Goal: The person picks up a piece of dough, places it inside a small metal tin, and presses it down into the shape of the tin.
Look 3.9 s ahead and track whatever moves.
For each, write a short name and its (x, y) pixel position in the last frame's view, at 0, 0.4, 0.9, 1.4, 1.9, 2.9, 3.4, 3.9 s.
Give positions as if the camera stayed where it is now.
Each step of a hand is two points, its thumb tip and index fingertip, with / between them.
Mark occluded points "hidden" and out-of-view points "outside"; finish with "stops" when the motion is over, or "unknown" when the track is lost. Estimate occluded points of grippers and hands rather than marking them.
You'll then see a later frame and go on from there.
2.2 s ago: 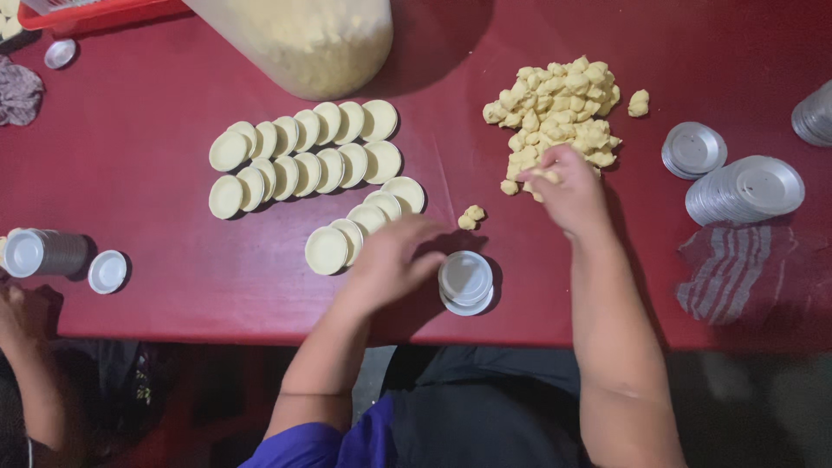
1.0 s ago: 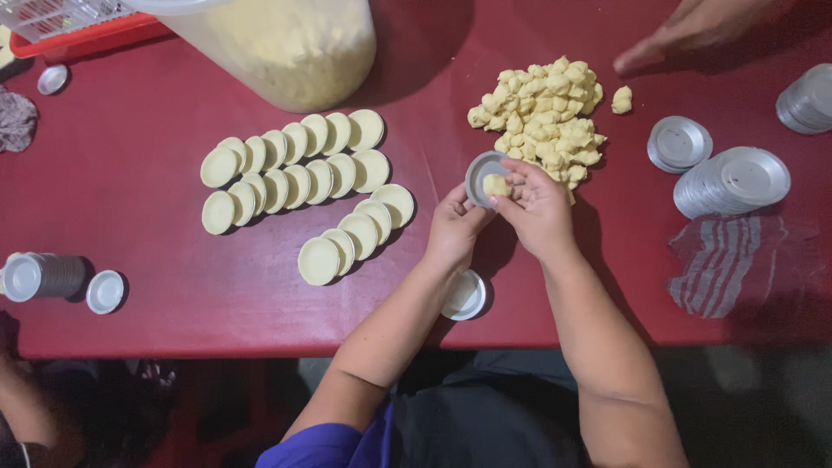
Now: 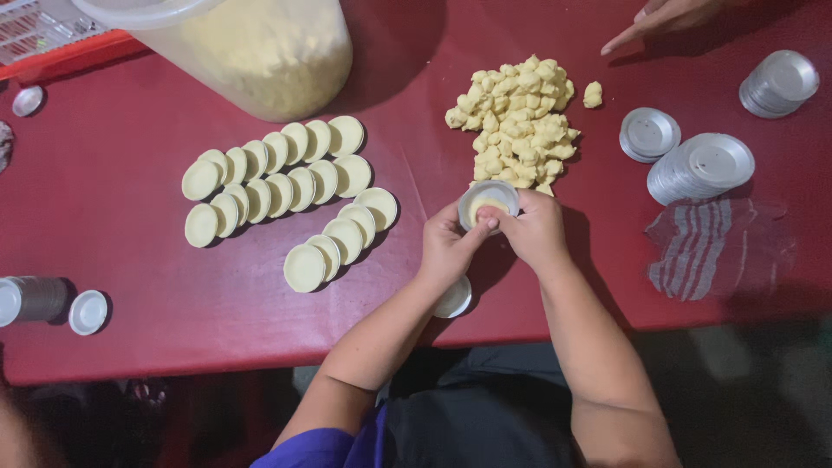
small metal tart tin: (489, 205) (474, 206) (481, 224) (488, 232) stops
piece of yellow dough: (487, 208) (471, 206) (478, 227) (485, 232) (487, 236) stops
left hand: (493, 220)/(484, 200) (473, 208)/(463, 195) (487, 227)/(480, 210) (492, 234)/(488, 221) (495, 243)/(491, 224) (488, 243)/(487, 229) (488, 242)/(486, 225) (485, 240)/(482, 223)
right hand: (485, 211)/(497, 213) (494, 195)/(503, 227) (483, 215)/(502, 214) (488, 217)/(512, 222) (487, 222)/(514, 223) (484, 225)/(510, 228) (488, 222)/(512, 227) (488, 223)/(514, 233)

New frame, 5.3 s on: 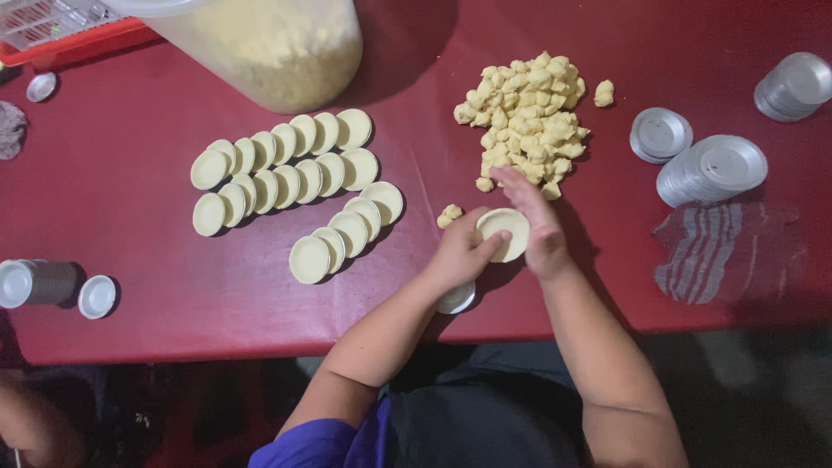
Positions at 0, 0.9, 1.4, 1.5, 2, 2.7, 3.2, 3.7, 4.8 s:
small metal tart tin: (502, 235) (296, 277) stops
small metal tart tin: (454, 292) (454, 292) (454, 292) (454, 292) (454, 292) (454, 292) (466, 223) (478, 191) (475, 214)
piece of yellow dough: (502, 235) (296, 277) stops
piece of yellow dough: (450, 216) (450, 216) (473, 208) (488, 204) (485, 212) hidden hidden (474, 200) (472, 212)
left hand: (507, 233)/(505, 221) (308, 260)/(275, 233) (488, 208)/(487, 182) (489, 208)/(489, 181) (480, 208)/(476, 197) (471, 271)/(474, 250) (454, 213)/(455, 202) (482, 218)/(476, 188) (477, 212)/(466, 199)
right hand: (558, 235)/(503, 165) (484, 219)/(478, 207) (473, 220)/(475, 199) (481, 213)/(483, 194) (477, 215)/(475, 201) (539, 176)/(521, 183) (523, 185)/(514, 202) (480, 214)/(485, 198) (476, 208)/(502, 220)

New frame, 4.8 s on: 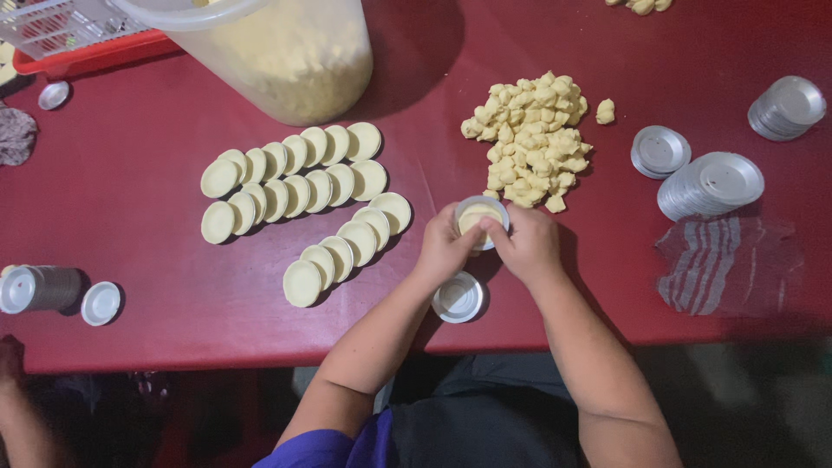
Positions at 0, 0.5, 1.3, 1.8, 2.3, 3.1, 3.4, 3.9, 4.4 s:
small metal tart tin: (481, 222) (482, 236) (486, 242) (485, 242) (485, 243) (488, 247) stops
piece of yellow dough: (478, 221) (481, 234) (486, 241) (485, 243) (485, 244) (488, 249) stops
left hand: (483, 221)/(472, 208) (493, 240)/(487, 221) (492, 249)/(487, 228) (488, 244)/(486, 228) (486, 247)/(485, 232) (491, 252)/(489, 233) (490, 253)/(488, 232) (490, 252)/(488, 229) (493, 256)/(493, 235)
right hand: (482, 217)/(507, 229) (493, 215)/(504, 226) (493, 220)/(514, 236) (493, 223)/(516, 237) (492, 223)/(518, 240) (494, 226)/(519, 238) (490, 231)/(513, 238) (492, 229)/(503, 233) (485, 233)/(486, 227)

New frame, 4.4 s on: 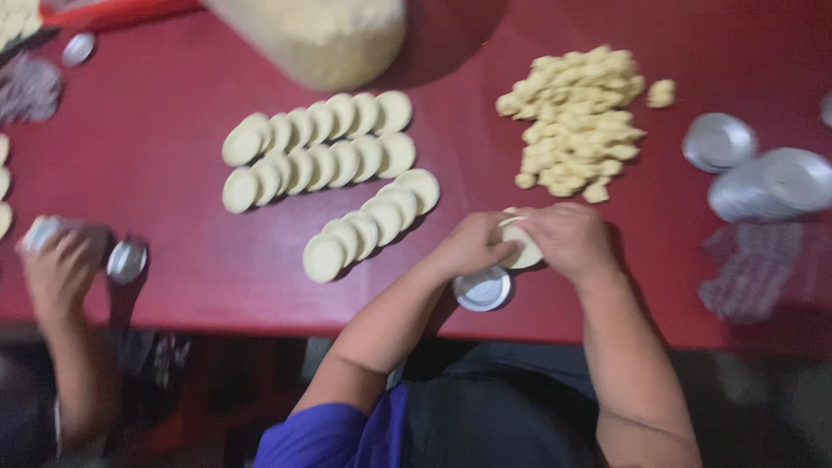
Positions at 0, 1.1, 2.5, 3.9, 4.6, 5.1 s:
small metal tart tin: (324, 257) (318, 259) (307, 220) stops
small metal tart tin: (519, 242) (305, 272) (286, 227) stops
small metal tart tin: (482, 286) (482, 286) (482, 286) (482, 286) (505, 192) (533, 187)
piece of yellow dough: (519, 243) (305, 272) (286, 227) stops
piece of yellow dough: hidden hidden (567, 207) hidden (553, 194) (523, 197)
row of dough-lined tins: (380, 220) (368, 225) (368, 202) stops
left hand: (520, 245)/(522, 223) (380, 269)/(327, 225) (481, 246)/(478, 229) (502, 260)/(507, 240) (496, 209)/(481, 188) (529, 211)/(525, 178)
right hand: (515, 221)/(516, 215) (396, 244)/(372, 208) (545, 213)/(546, 202) (572, 190)/(557, 192) (543, 207)/(553, 179) (530, 200)/(537, 193)

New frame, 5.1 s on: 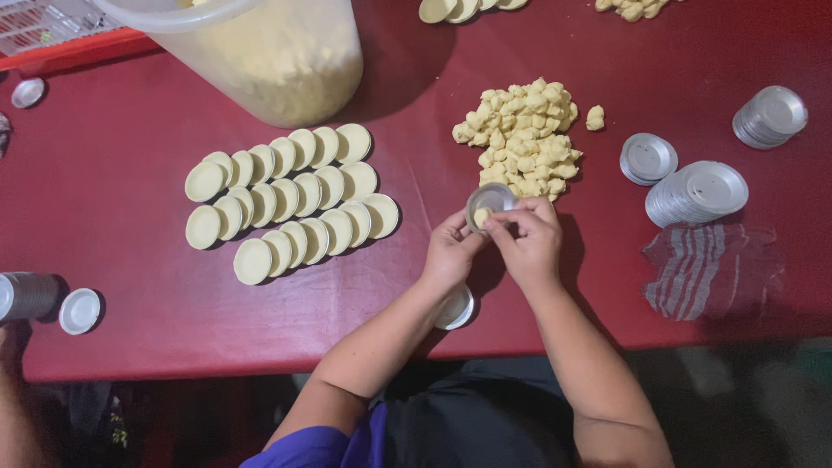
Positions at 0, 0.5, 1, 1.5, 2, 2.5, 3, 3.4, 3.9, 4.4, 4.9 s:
small metal tart tin: (491, 208) (489, 226) (483, 233) (482, 244) (484, 245) (483, 248) (484, 253) (484, 254) (487, 257) (488, 261) (490, 272)
piece of yellow dough: (484, 217) (484, 227) (480, 234) (480, 243) (484, 246) (483, 249) (486, 254) (485, 256) (488, 260) (489, 262) (491, 272)
left hand: (491, 230)/(484, 199) (488, 234)/(483, 214) (483, 236)/(479, 220) (489, 250)/(483, 227) (488, 251)/(484, 229) (488, 251)/(486, 239) (487, 256)/(483, 237) (488, 258)/(484, 238) (488, 262)/(484, 240) (486, 267)/(483, 245) (487, 276)/(489, 257)
right hand: (489, 220)/(495, 213) (479, 229)/(497, 231) (481, 231)/(502, 228) (490, 226)/(507, 238) (490, 229)/(506, 237) (482, 237)/(504, 239) (484, 240)/(510, 245) (489, 235)/(514, 250) (490, 236)/(511, 248) (490, 239)/(517, 252) (484, 255)/(504, 257)

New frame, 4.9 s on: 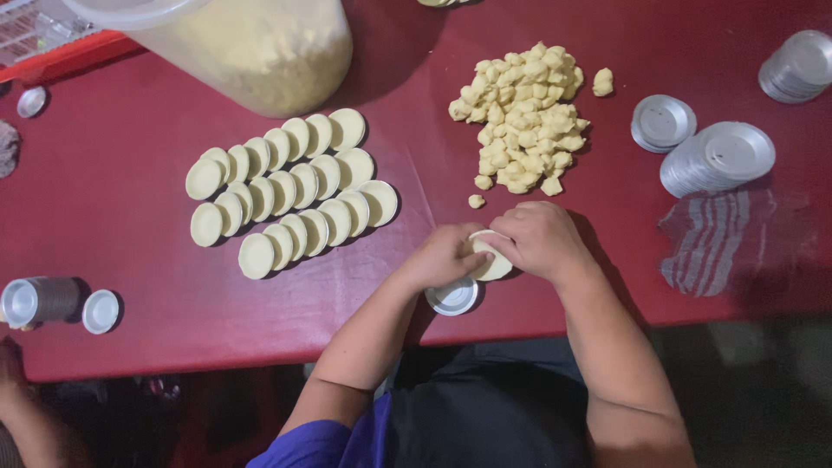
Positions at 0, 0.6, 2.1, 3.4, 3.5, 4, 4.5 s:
small metal tart tin: (489, 255) (254, 261) (230, 268) stops
small metal tart tin: (451, 291) (451, 291) (451, 291) (449, 285) (455, 276) (456, 193) (467, 191)
piece of yellow dough: (489, 255) (254, 261) (230, 268) stops
left hand: (488, 258)/(490, 238) (254, 262)/(228, 256) (457, 201)/(449, 183) (453, 266)/(456, 261) (453, 254)/(460, 248) (455, 214)/(440, 188) (473, 215)/(460, 180)
right hand: (482, 237)/(504, 238) (525, 198)/(532, 199) (492, 194)/(486, 191) (525, 165)/(515, 183) (521, 165)/(515, 190) (477, 203)/(478, 175) (463, 198)/(473, 192)

